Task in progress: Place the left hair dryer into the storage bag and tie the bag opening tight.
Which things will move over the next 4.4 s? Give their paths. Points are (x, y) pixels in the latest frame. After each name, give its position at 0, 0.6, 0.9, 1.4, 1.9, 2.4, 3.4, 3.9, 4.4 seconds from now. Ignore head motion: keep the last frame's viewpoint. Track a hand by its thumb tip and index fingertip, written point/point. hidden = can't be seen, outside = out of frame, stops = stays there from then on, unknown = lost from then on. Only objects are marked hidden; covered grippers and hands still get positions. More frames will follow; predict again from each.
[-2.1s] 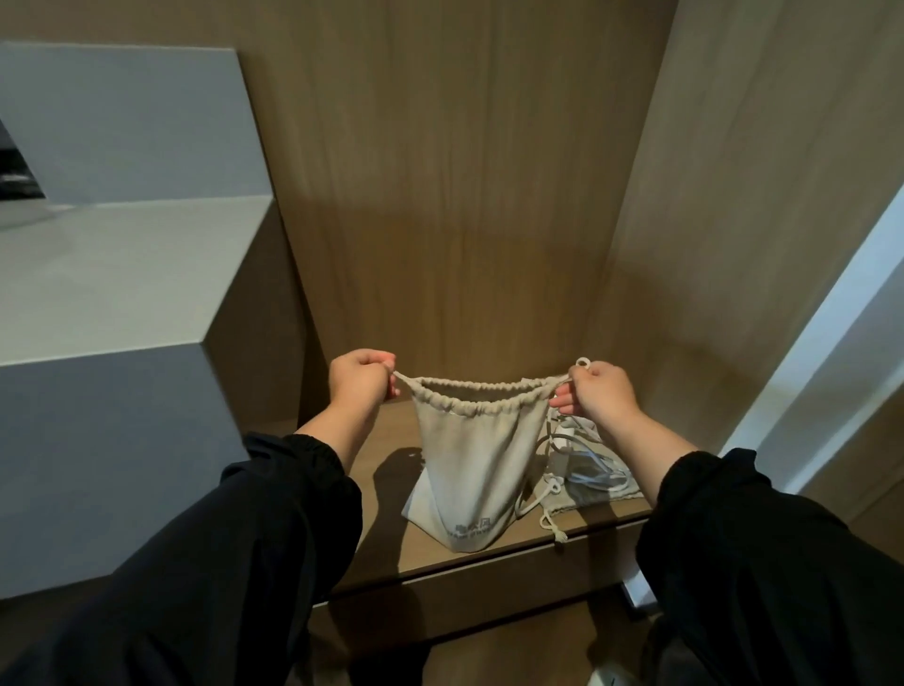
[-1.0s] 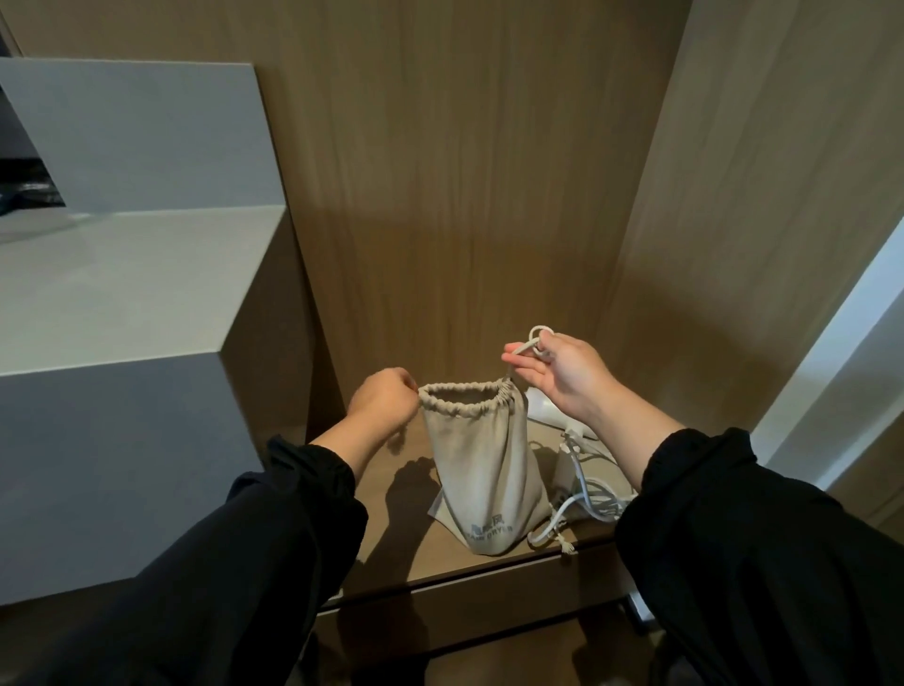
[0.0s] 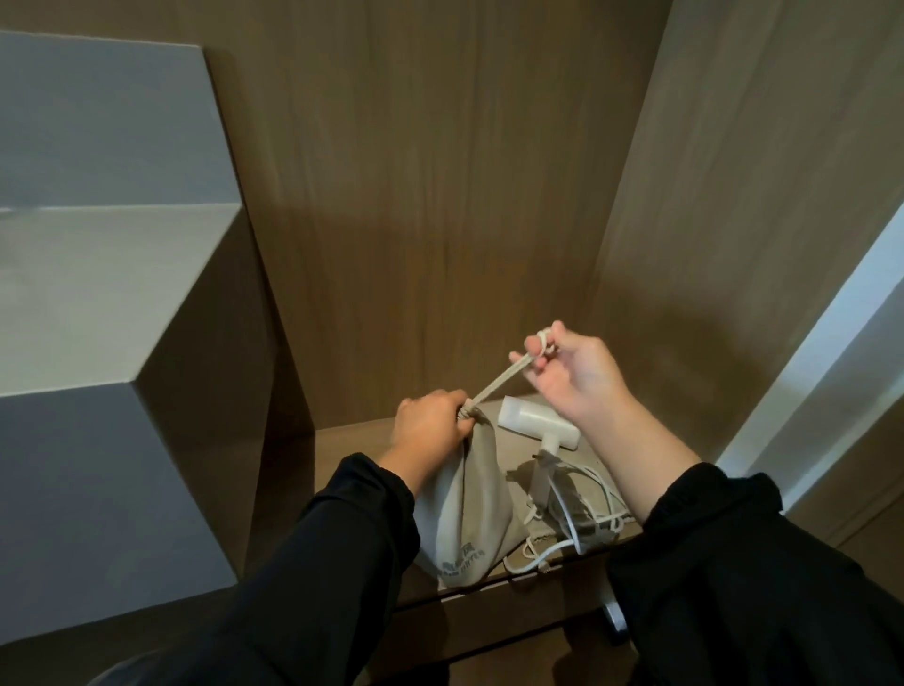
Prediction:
beige drawstring bag (filled): (465, 498) (433, 517) (437, 513) (437, 520) (441, 516) (448, 515) (449, 479) (445, 476) (438, 502)
left hand: (472, 411)/(464, 414) (466, 422)/(444, 419) (467, 426)/(447, 414) (466, 427)/(451, 413) (463, 445)/(434, 441) (396, 450)/(416, 426) (365, 378)/(381, 396) (339, 404)/(350, 405) (395, 356)/(408, 371)
right hand: (545, 330)/(542, 335) (574, 381)/(565, 381) (493, 423)/(485, 409) (470, 435)/(472, 433) (500, 407)/(494, 424) (506, 414)/(499, 430) (526, 394)/(522, 415) (550, 388)/(550, 408) (539, 413)/(531, 421)

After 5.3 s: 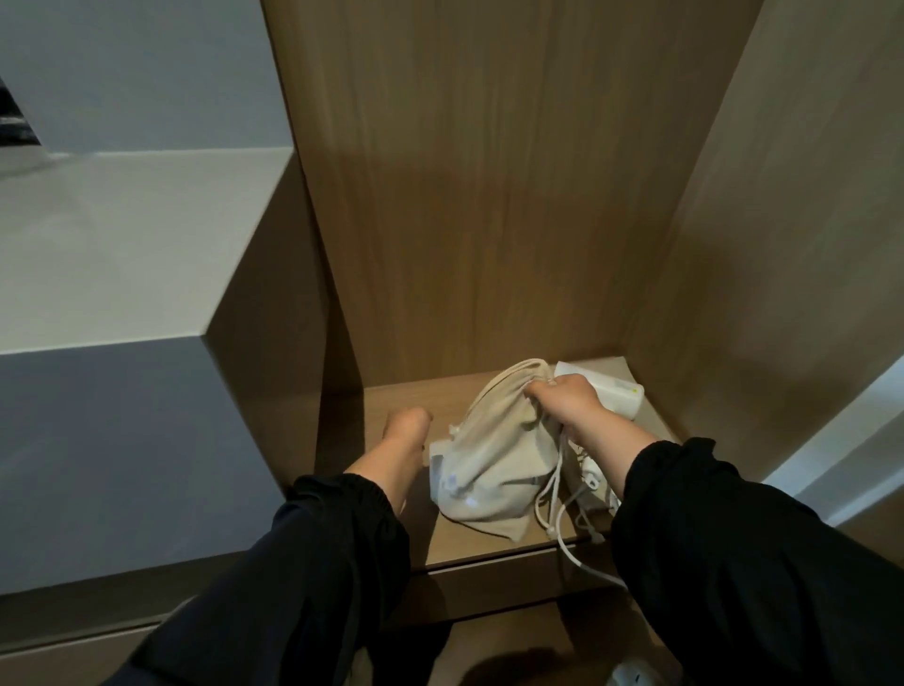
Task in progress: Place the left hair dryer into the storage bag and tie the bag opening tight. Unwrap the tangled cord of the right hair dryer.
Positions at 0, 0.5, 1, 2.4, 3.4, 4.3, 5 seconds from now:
beige drawstring bag (filled): (494, 455) (483, 427) (493, 434) (462, 412) stops
white hair dryer power cord: (579, 502) (579, 502) (579, 502) (579, 502) (644, 493) (650, 482) (577, 539)
left hand: (427, 419)/(424, 422) (442, 455)/(426, 438) (463, 434)/(453, 443) (455, 436)/(449, 401) (583, 525)/(595, 509) (595, 525)/(593, 495) (533, 513)/(540, 522)
right hand: (528, 385)/(538, 398) (511, 430)/(505, 426) (510, 466)/(521, 496) (490, 448)/(495, 430) (665, 503)/(665, 493) (683, 477)/(667, 488) (621, 544)/(600, 534)

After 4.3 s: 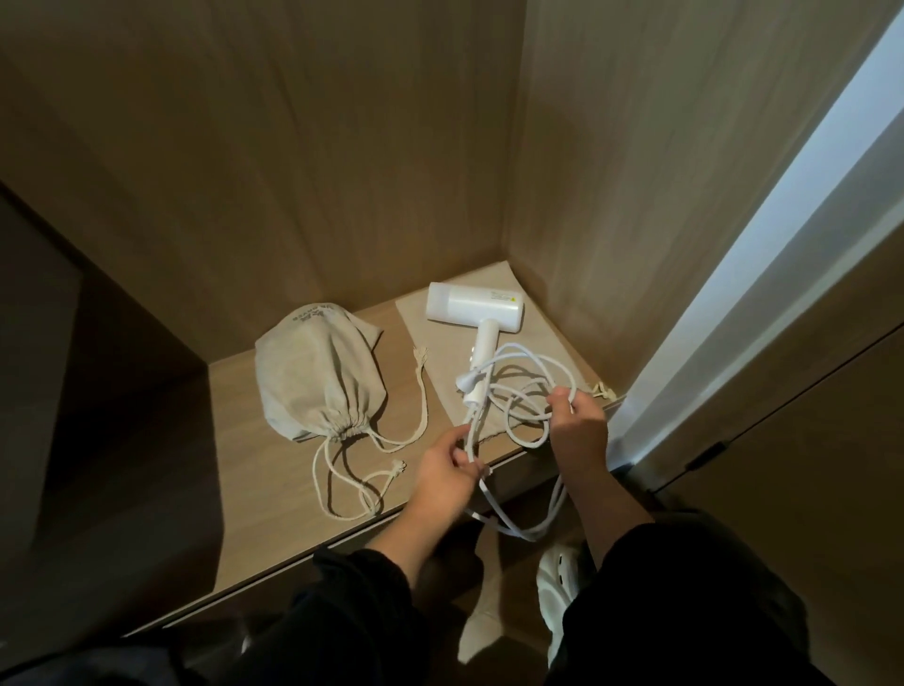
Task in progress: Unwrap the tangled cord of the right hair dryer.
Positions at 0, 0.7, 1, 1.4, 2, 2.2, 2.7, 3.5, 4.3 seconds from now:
white hair dryer power cord: (518, 407) (435, 493) (396, 527) (392, 559) (407, 572) (419, 562) (421, 559) (431, 555) (436, 562)
left hand: (472, 464)/(470, 429) (383, 482)/(398, 486) (341, 531)/(358, 531) (334, 539)/(343, 551) (364, 554)/(361, 570) (351, 562)/(297, 522) (369, 588)/(374, 535) (367, 602)/(364, 579) (384, 600)/(386, 596)
right hand: (558, 389)/(545, 403) (478, 494)/(461, 484) (445, 539)/(423, 524) (415, 579)/(385, 532) (417, 564)/(400, 568) (444, 540)/(426, 557) (453, 535)/(427, 545) (471, 508)/(452, 518) (468, 511)/(444, 505)

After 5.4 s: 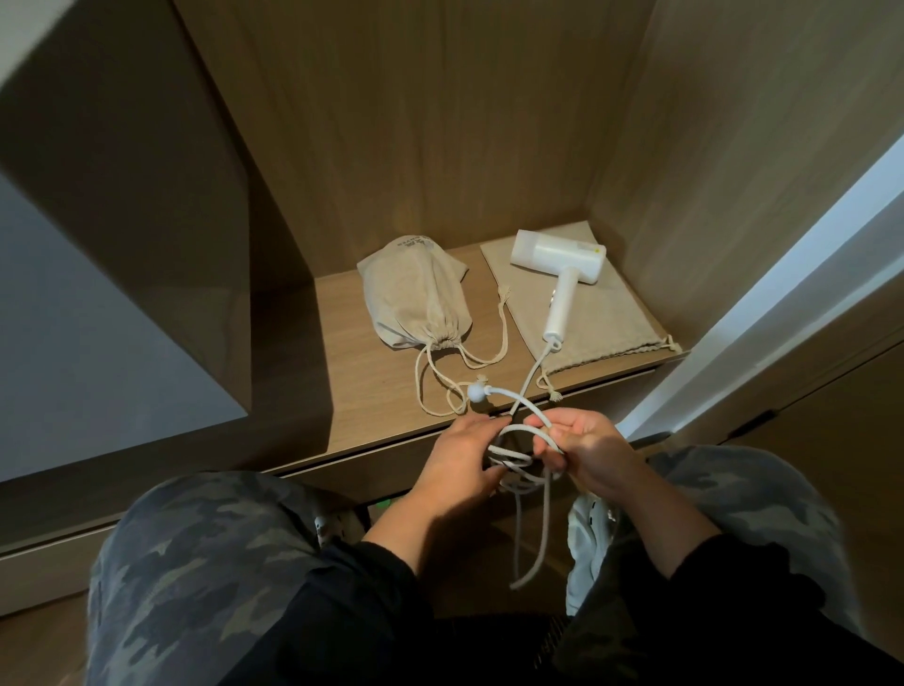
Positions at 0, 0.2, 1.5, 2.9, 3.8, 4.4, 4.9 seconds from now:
white hair dryer power cord: (520, 453) (516, 448) (498, 429) (487, 431) (485, 440) (499, 454) (502, 454)
left hand: (506, 460)/(512, 410) (488, 445)/(490, 451) (480, 399)/(488, 405) (419, 418)/(431, 410) (414, 414)/(431, 406) (419, 410)/(422, 391) (413, 414)/(440, 403)
right hand: (546, 431)/(522, 427) (549, 419)/(530, 409) (488, 464)/(511, 418) (553, 431)/(536, 433) (517, 455)/(511, 429) (539, 435)/(521, 425) (542, 430)/(526, 426)

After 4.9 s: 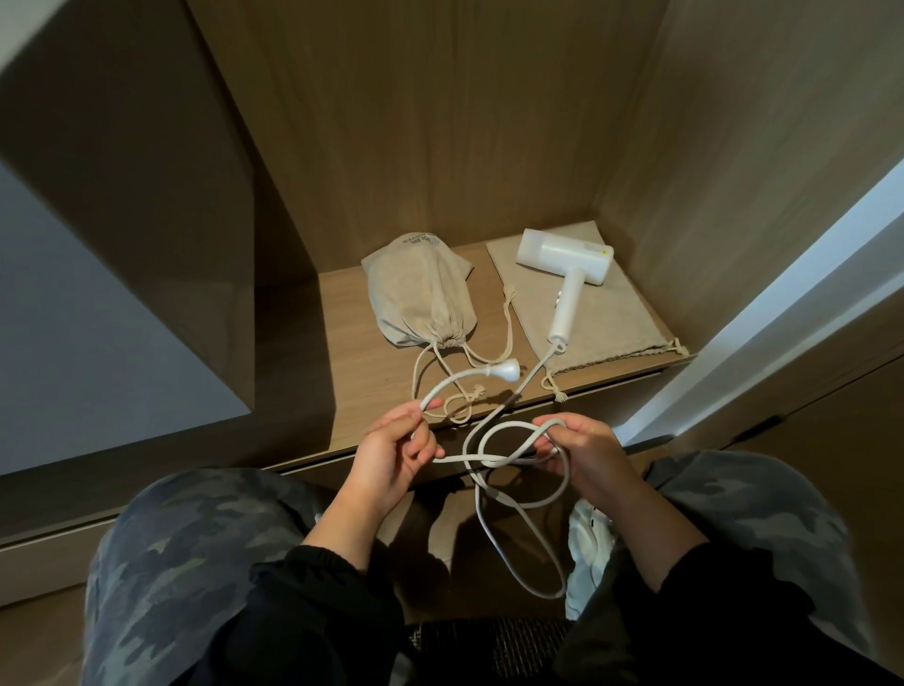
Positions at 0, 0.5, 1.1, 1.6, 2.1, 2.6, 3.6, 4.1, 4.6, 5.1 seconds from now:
white hair dryer power cord: (506, 455) (511, 459) (512, 458) (510, 458) (514, 454) (504, 467) (503, 493) (501, 478) (502, 447) (490, 475)
left hand: (417, 414)/(445, 404) (438, 426)/(425, 463) (437, 428)/(420, 459) (444, 430)/(426, 462) (490, 438)/(488, 453) (504, 477)/(526, 440) (497, 456)/(502, 455) (475, 445)/(490, 434) (429, 452)/(448, 439) (452, 415)/(478, 396)
right hand: (547, 432)/(530, 428) (554, 427)/(540, 425) (556, 426)/(543, 423) (549, 432)/(537, 428) (541, 438)/(529, 431) (541, 446)/(530, 439) (544, 420)/(523, 434) (541, 425)/(529, 433) (616, 388)/(605, 387) (591, 414)/(589, 413)

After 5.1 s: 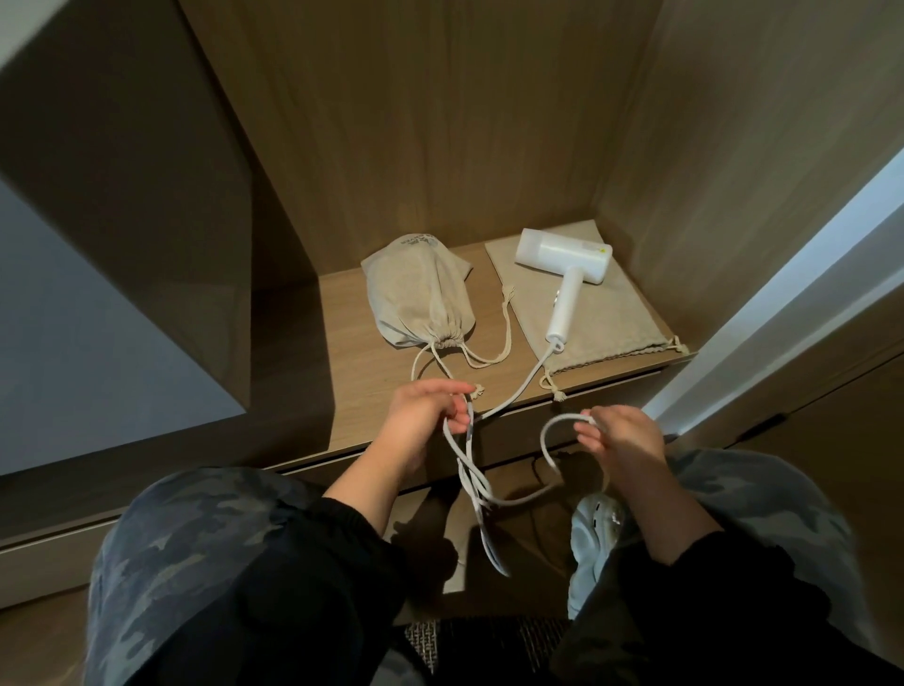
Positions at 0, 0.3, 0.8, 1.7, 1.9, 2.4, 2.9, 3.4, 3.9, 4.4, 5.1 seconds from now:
white hair dryer power cord: (487, 474) (476, 473) (480, 472) (505, 457) (489, 445) (462, 437) (470, 431) (470, 426) (457, 432) (479, 443) (486, 433)
left hand: (448, 414)/(473, 395) (465, 379)/(483, 350) (484, 367)/(492, 336) (479, 465)/(484, 467) (446, 437)/(416, 404) (455, 402)/(456, 375) (452, 388)/(453, 368) (414, 353)/(427, 336) (444, 347)/(451, 327) (448, 394)/(465, 374) (466, 418)/(469, 404)
right hand: (588, 413)/(587, 412) (548, 462)/(532, 461) (514, 488)/(489, 477) (549, 416)/(538, 420) (563, 412)/(564, 436) (537, 429)/(524, 451) (520, 456)/(508, 447) (581, 431)/(569, 430) (514, 449)/(487, 437) (527, 439)/(506, 436) (519, 439)/(506, 449)

